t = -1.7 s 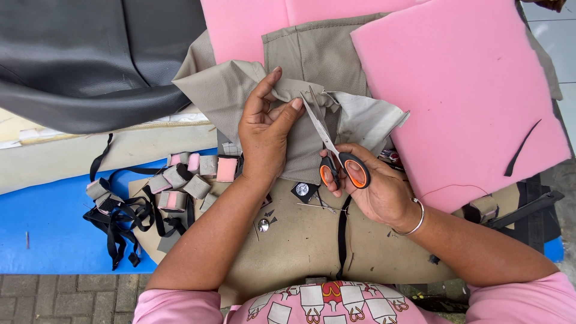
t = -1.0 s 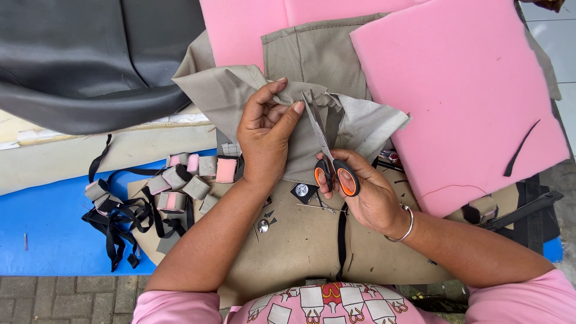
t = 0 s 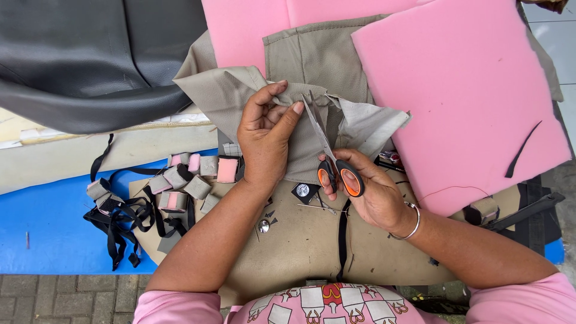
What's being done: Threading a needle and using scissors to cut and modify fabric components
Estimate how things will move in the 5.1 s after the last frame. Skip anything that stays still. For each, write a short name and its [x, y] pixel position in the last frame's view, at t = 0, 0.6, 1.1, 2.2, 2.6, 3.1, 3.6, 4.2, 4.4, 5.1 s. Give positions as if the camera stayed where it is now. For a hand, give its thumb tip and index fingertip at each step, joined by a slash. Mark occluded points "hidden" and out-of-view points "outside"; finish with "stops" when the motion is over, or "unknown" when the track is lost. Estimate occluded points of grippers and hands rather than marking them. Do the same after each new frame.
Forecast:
black and orange scissors: [330, 155] [326, 155] [342, 143] [332, 150] [336, 151] [336, 153] [341, 148] [334, 154] stops
left hand: [299, 104]/[280, 86] [301, 106]/[282, 86] [309, 112]/[295, 92] [306, 108]/[291, 89] [298, 104]/[270, 73] [295, 103]/[265, 70] [297, 104]/[268, 74] stops
right hand: [343, 171]/[326, 155] [335, 173]/[326, 155] [350, 162]/[339, 141] [343, 169]/[330, 150] [353, 167]/[336, 149] [353, 168]/[334, 153] [357, 164]/[337, 147] [350, 170]/[331, 154] stops

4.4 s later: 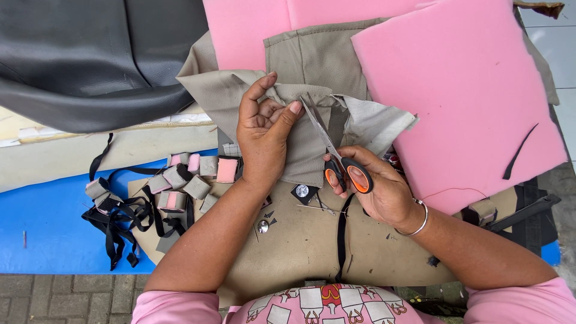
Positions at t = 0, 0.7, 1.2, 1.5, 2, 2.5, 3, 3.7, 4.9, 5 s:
gray fabric piece with white lining: [303, 124] [304, 124] [304, 126] [305, 126] [306, 125] [312, 133] [309, 128] stops
left hand: [292, 103]/[265, 74] [293, 104]/[266, 76] [296, 104]/[269, 75] [298, 104]/[272, 78] [297, 106]/[272, 78] [307, 114]/[285, 85] [299, 112]/[278, 85] [299, 111]/[277, 83] stops
right hand: [352, 170]/[332, 154] [351, 170]/[333, 154] [351, 169]/[334, 153] [345, 169]/[330, 152] [346, 170]/[330, 154] [345, 165]/[332, 149] [347, 168]/[329, 147] [340, 170]/[329, 150] [353, 166]/[333, 152] [352, 169]/[332, 155]

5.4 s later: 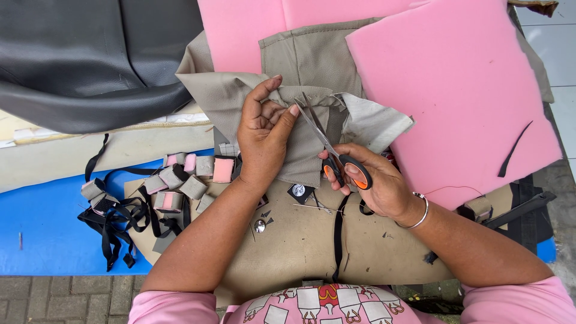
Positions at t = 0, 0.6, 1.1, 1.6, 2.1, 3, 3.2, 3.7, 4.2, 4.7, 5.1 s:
left hand: [294, 107]/[272, 78] [294, 108]/[273, 78] [294, 109]/[274, 80] [292, 110]/[272, 80] [288, 112]/[271, 81] [284, 110]/[276, 91] [285, 109]/[277, 89] [285, 110]/[278, 92] [293, 116]/[282, 85] [285, 112]/[265, 75] [286, 112]/[267, 76]

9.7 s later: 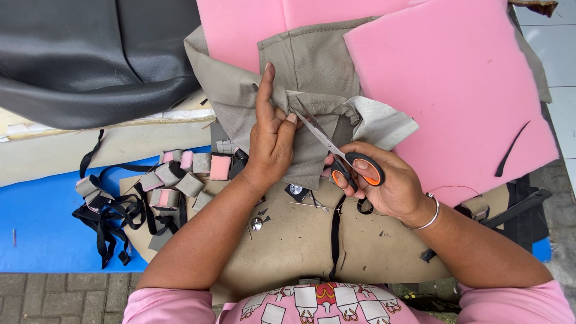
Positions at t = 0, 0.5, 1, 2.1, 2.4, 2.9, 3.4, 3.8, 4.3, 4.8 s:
black and orange scissors: [336, 151] [324, 153] [325, 150] [318, 189] [313, 186] [315, 199] stops
gray fabric piece with white lining: [301, 131] [303, 132] [304, 132] [286, 114] [289, 118] [291, 124] [293, 126] [294, 126] [292, 131] [273, 133]
white cord: hidden hidden hidden hidden hidden hidden hidden [288, 102] [308, 99] [314, 121]
left hand: [285, 118]/[261, 73] [290, 119]/[263, 72] [294, 121]/[267, 75] [251, 95]/[226, 60] [258, 99]/[238, 65] [268, 107]/[255, 65] [272, 106]/[269, 73] [279, 107]/[258, 65] [286, 106]/[263, 65] [186, 56]/[184, 52]
right hand: [355, 164]/[335, 152] [339, 169]/[323, 154] [340, 166]/[326, 150] [344, 201]/[327, 185] [340, 196]/[329, 185] [305, 111]/[301, 86] [304, 102]/[307, 105] [300, 110]/[297, 109] [318, 100]/[323, 103] [330, 127]/[328, 120]

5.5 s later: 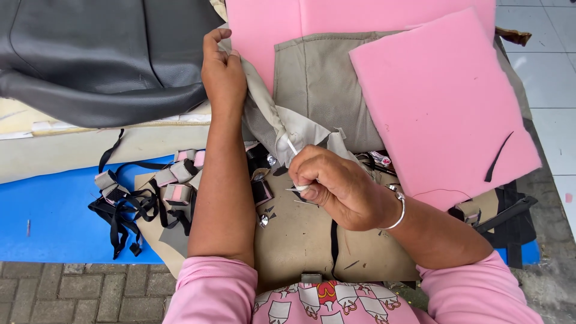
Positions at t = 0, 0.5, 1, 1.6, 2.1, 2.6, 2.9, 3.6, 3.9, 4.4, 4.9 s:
gray fabric piece with white lining: [290, 129] [287, 124] [272, 127] [270, 134] [280, 141] [288, 138] [272, 131] [260, 147] [262, 152] [260, 154] [260, 158]
white cord: [293, 151] [315, 158] [287, 138] [284, 144] [291, 123] [300, 112] [249, 198] [251, 184] [251, 184] [251, 184] [292, 198]
left hand: [230, 58]/[230, 36] [220, 65]/[223, 50] [212, 34]/[203, 24] [258, 237]/[267, 217] [262, 149]/[258, 110] [240, 125]/[244, 100] [248, 129]/[221, 95] [193, 132]/[189, 113] [204, 128]/[203, 115] [226, 128]/[215, 126] [238, 80]/[245, 63]
right hand: [307, 186]/[307, 187] [361, 192]/[360, 191] [291, 154]/[295, 129] [292, 150]/[292, 130] [286, 127]/[291, 121] [305, 113]/[306, 109] [257, 196]/[249, 179] [252, 95]/[244, 85] [232, 116]/[236, 100] [246, 96]/[249, 89] [282, 167]/[280, 165]

